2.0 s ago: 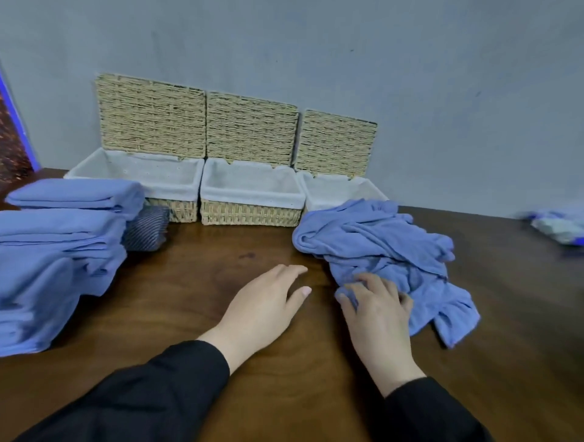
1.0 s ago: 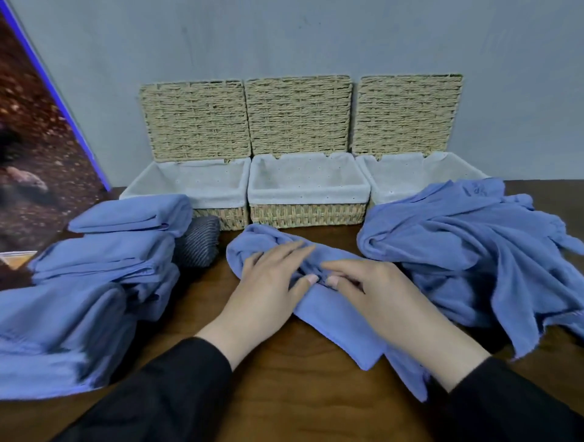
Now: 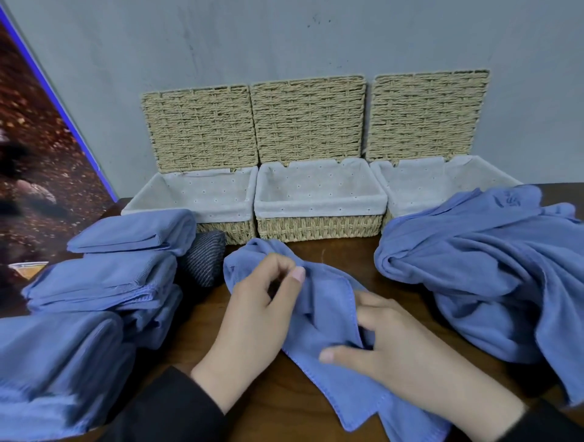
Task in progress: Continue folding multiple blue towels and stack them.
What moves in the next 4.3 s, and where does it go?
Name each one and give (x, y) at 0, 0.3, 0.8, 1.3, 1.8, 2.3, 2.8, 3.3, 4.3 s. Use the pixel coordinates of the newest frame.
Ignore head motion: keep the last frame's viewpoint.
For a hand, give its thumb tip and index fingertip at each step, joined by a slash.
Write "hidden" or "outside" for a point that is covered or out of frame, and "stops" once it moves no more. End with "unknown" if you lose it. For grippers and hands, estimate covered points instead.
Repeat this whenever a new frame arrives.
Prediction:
blue towel: (327, 328) (331, 346) (298, 251) (338, 229) (321, 232) (329, 277) (316, 273) (312, 270) (303, 263)
left hand: (301, 272)/(300, 287) (328, 295)/(317, 314) (166, 146)/(163, 188) outside/(56, 10) (206, 94)/(212, 98) (287, 298)/(298, 275) (253, 249)/(259, 250) (312, 298)/(312, 272) (293, 301)/(308, 295)
right hand: (320, 350)/(323, 337) (333, 312)/(376, 331) (453, 178)/(441, 194) outside (417, 114)/(415, 112) (338, 332)/(344, 329) (322, 327)/(335, 340) (329, 317)/(342, 315) (324, 353)/(315, 325)

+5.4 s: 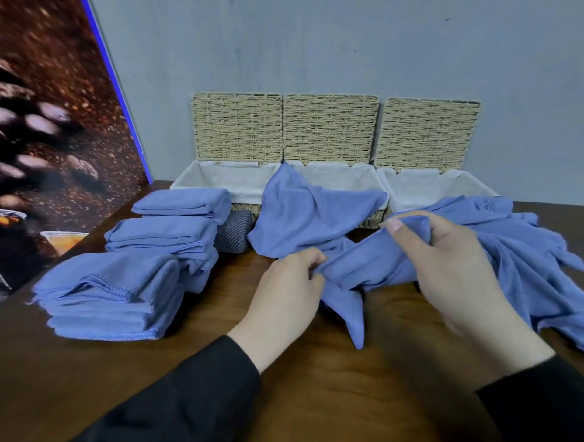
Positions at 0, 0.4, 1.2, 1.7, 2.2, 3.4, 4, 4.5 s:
blue towel: (324, 232) (339, 218) (333, 163) (330, 280) (329, 296) (324, 284) (318, 313) (320, 314)
left hand: (314, 274)/(325, 278) (246, 153)/(245, 157) (229, 83)/(245, 83) (226, 351)/(230, 358) (267, 337)/(271, 327) (295, 237)/(297, 233) (300, 246)/(304, 229) (298, 251)/(301, 244)
right hand: (390, 220)/(383, 235) (449, 180)/(439, 184) (542, 128)/(507, 109) (440, 369)/(430, 377) (381, 355)/(379, 345) (312, 184)/(325, 200) (305, 266)/(299, 264) (327, 262)/(328, 250)

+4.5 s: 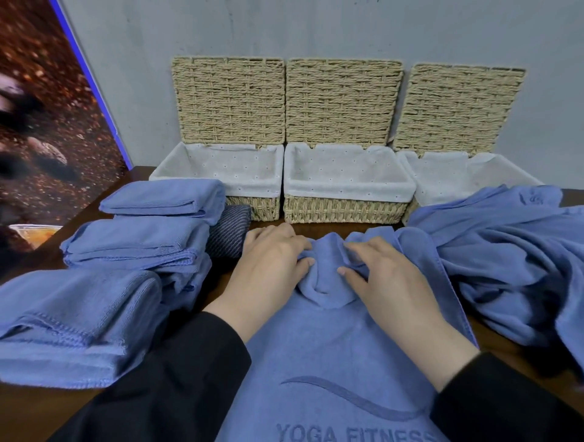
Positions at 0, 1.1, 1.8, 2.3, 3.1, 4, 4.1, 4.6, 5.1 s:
blue towel: (338, 333) (428, 422) outside (362, 430) outside outside outside hidden hidden
left hand: (309, 256)/(312, 247) (238, 160)/(256, 157) (231, 375)/(228, 392) outside outside (209, 335)/outside (191, 293)/(175, 390) (153, 175)/(161, 205) (174, 76)/(202, 73)
right hand: (344, 268)/(345, 253) (554, 156)/(543, 174) (514, 427)/(507, 438) outside outside (493, 310)/(480, 305) (525, 312)/(501, 310) outside outside

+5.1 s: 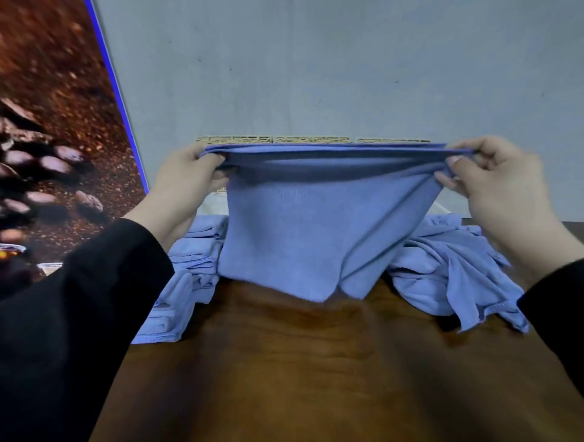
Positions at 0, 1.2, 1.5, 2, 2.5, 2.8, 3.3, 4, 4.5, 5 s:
blue towel: (319, 214) (334, 349) (337, 342) (339, 329) (319, 355) (319, 355) (319, 355) (312, 334) (316, 349) (315, 338)
left hand: (217, 160)/(230, 158) (311, 310)/(295, 315) (329, 301)/(319, 273) (322, 309)/(312, 277) (312, 304)/(303, 276) (307, 311)/(299, 285) (322, 371)/(316, 327) (242, 393)/(265, 373) (228, 323)/(224, 324) (233, 285)/(247, 275)
right hand: (451, 156)/(447, 151) (370, 285)/(360, 287) (362, 285)/(354, 276) (344, 240)/(355, 248) (327, 325)/(326, 300) (342, 329)/(331, 297) (357, 418)/(332, 355) (398, 399)/(377, 383) (418, 322)/(407, 330) (380, 298)/(385, 280)

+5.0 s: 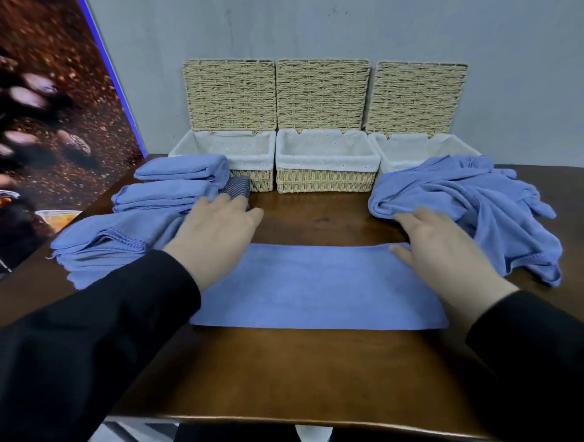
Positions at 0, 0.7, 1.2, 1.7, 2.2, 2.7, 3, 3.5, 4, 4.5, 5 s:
blue towel: (321, 287) (321, 272) (315, 284) (315, 272) (311, 254) (310, 266) (314, 244) (313, 247) (313, 247) (312, 230) (311, 245)
left hand: (232, 231)/(247, 220) (319, 281)/(314, 260) (295, 265)/(303, 251) (287, 292)/(297, 262) (282, 306)/(303, 285) (284, 265)/(291, 268) (292, 212)/(279, 220) (301, 240)/(307, 218) (307, 247)/(311, 239) (291, 238)/(287, 235) (288, 218)/(289, 211)
right hand: (395, 247)/(402, 228) (336, 276)/(351, 296) (337, 237)/(329, 220) (370, 303)/(341, 292) (357, 273)/(361, 285) (361, 252)/(353, 269) (340, 215)/(356, 232) (327, 246)/(318, 221) (338, 294)/(320, 251) (335, 255)/(330, 236) (343, 229)/(329, 228)

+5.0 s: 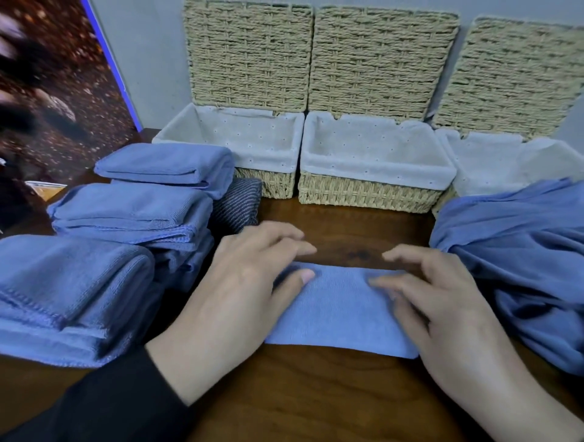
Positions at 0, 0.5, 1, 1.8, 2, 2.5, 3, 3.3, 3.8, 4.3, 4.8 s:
blue towel: (342, 310) (351, 311) (352, 267) (150, 121) (160, 136) (165, 136) stops
blue towel: (516, 232) (516, 232) (516, 232) (516, 232) (516, 232) (516, 232) (516, 232) (516, 232) (522, 227) (441, 200) (331, 312)
left hand: (312, 272)/(314, 254) (328, 355)/(337, 264) (316, 224)/(292, 180) (120, 89)/(116, 113) (138, 103)/(152, 97) (139, 61)/(123, 103) (413, 239)/(412, 213) (467, 257)/(451, 216) (476, 227)/(478, 238) (437, 133)/(472, 144) (334, 241)/(272, 268)
right hand: (396, 290)/(372, 282) (363, 350)/(357, 275) (397, 235)/(382, 243) (177, 102)/(180, 98) (176, 115)/(174, 109) (185, 120)/(187, 106) (456, 279)/(437, 253) (558, 247)/(567, 218) (542, 250)/(525, 224) (543, 230)/(551, 193) (360, 293)/(358, 291)

